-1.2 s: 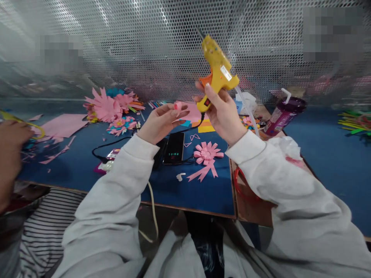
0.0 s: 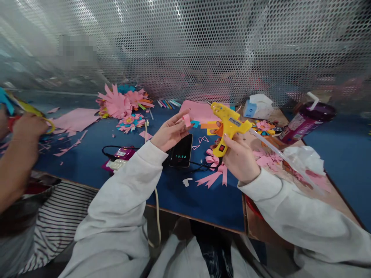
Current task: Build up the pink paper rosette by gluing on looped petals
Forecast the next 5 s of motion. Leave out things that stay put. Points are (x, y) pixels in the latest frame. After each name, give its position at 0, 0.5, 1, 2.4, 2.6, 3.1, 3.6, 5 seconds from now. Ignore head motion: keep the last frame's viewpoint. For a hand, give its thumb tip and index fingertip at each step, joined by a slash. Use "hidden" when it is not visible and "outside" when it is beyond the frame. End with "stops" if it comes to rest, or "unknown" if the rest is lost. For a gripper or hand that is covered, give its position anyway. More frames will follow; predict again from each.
yellow hot glue gun: (230, 124) (226, 129) (224, 135) (211, 144) (211, 144) (212, 144) (214, 143) (220, 125)
looped pink paper petal: (187, 120) (189, 125) (189, 127) (187, 130) (188, 130) (188, 130) (188, 131) (209, 145)
left hand: (187, 122)/(188, 113) (194, 129)/(193, 120) (193, 128)/(192, 125) (191, 128)/(189, 125) (191, 127)/(189, 125) (191, 127)/(188, 125) (191, 127)/(188, 126) (212, 142)/(214, 136)
right hand: (223, 136)/(221, 126) (219, 139)/(217, 132) (215, 142)/(212, 140) (204, 151)/(207, 161) (205, 151)/(207, 161) (206, 151)/(208, 160) (207, 151)/(208, 158) (213, 129)/(215, 137)

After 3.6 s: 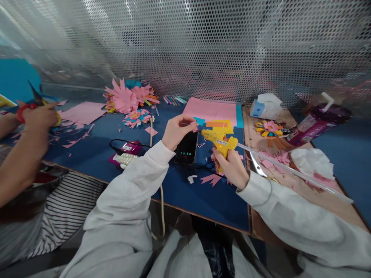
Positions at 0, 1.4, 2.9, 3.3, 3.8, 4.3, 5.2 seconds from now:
yellow hot glue gun: (220, 141) (228, 123) (223, 125) (224, 124) (224, 124) (223, 123) (100, 97)
looped pink paper petal: (195, 127) (215, 143) (220, 147) (219, 146) (219, 145) (219, 146) (241, 146)
left hand: (198, 124)/(195, 123) (219, 140)/(221, 134) (226, 146)/(219, 142) (221, 138)/(218, 142) (220, 140)/(214, 142) (219, 134)/(212, 142) (112, 95)/(115, 97)
right hand: (213, 148)/(213, 156) (221, 127)/(222, 135) (222, 144)/(223, 141) (220, 147)/(221, 143) (218, 146)/(219, 140) (215, 148)/(214, 139) (240, 144)/(234, 139)

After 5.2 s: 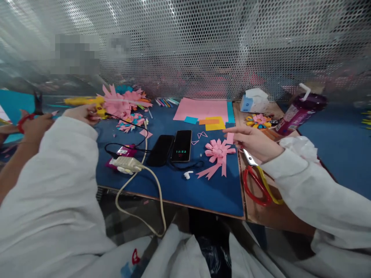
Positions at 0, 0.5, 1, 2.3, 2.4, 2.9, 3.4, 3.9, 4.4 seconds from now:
yellow hot glue gun: (90, 103) (100, 129) (106, 131) stops
looped pink paper petal: (230, 138) (237, 147) (240, 147) (258, 138) (261, 138) (256, 140) stops
pink paper rosette: (220, 151) (220, 151) (220, 151) (222, 143) (225, 138) (241, 141) stops
left hand: (102, 101)/(105, 103) (111, 130)/(109, 131) unknown
right hand: (229, 137)/(223, 133) (237, 146)/(233, 143) (241, 146)/(236, 141) (257, 137)/(251, 144) (260, 137)/(253, 145) (259, 140)/(254, 152) stops

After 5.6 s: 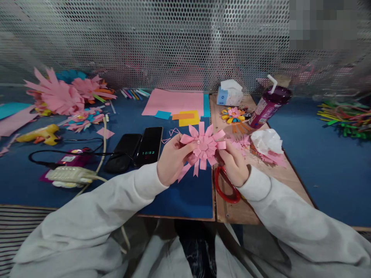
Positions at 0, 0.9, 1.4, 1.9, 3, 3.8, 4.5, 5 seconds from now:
pink paper rosette: (203, 145) (185, 142) (183, 146) stops
left hand: (202, 143)/(191, 145) (186, 138)/(181, 135) (182, 142)/(185, 134) (183, 146)/(187, 147) (181, 144)/(187, 144) (182, 148)/(188, 151) stops
right hand: (219, 149)/(216, 154) (211, 146)/(209, 145) (193, 154)/(194, 151) (192, 156)/(190, 155) (194, 154)/(190, 155) (196, 151)/(193, 150) (194, 155)/(192, 154) (193, 158)/(192, 155)

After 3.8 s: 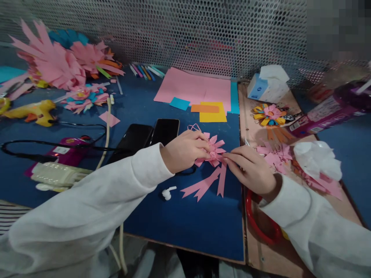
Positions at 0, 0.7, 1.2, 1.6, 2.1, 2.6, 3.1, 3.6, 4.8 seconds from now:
pink paper rosette: (211, 152) (211, 151) (210, 152) (211, 151) (211, 151) (211, 152) (206, 150) (216, 141) (224, 134)
left hand: (206, 153)/(212, 157) (205, 154)/(212, 157) (208, 155)/(212, 159) (207, 158)/(213, 160) (204, 158)/(213, 161) (203, 157)/(211, 161) (198, 138)/(195, 131) (210, 142)/(205, 122) (218, 143)/(210, 123)
right hand: (227, 162)/(221, 159) (221, 166)/(218, 162) (219, 168)/(217, 163) (218, 168)/(216, 164) (223, 165)/(218, 161) (225, 161)/(219, 154) (222, 158)/(219, 155) (228, 154)/(223, 147) (272, 136)/(268, 128)

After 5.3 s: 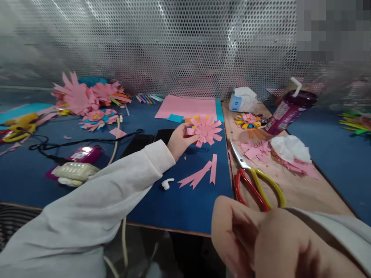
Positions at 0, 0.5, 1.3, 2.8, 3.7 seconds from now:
pink paper rosette: (205, 130) (205, 130) (215, 146) (215, 142) (214, 140)
left hand: (201, 136)/(195, 125) (202, 136)/(196, 126) (213, 150)/(211, 133) (210, 143)/(206, 129) (208, 140)/(204, 139)

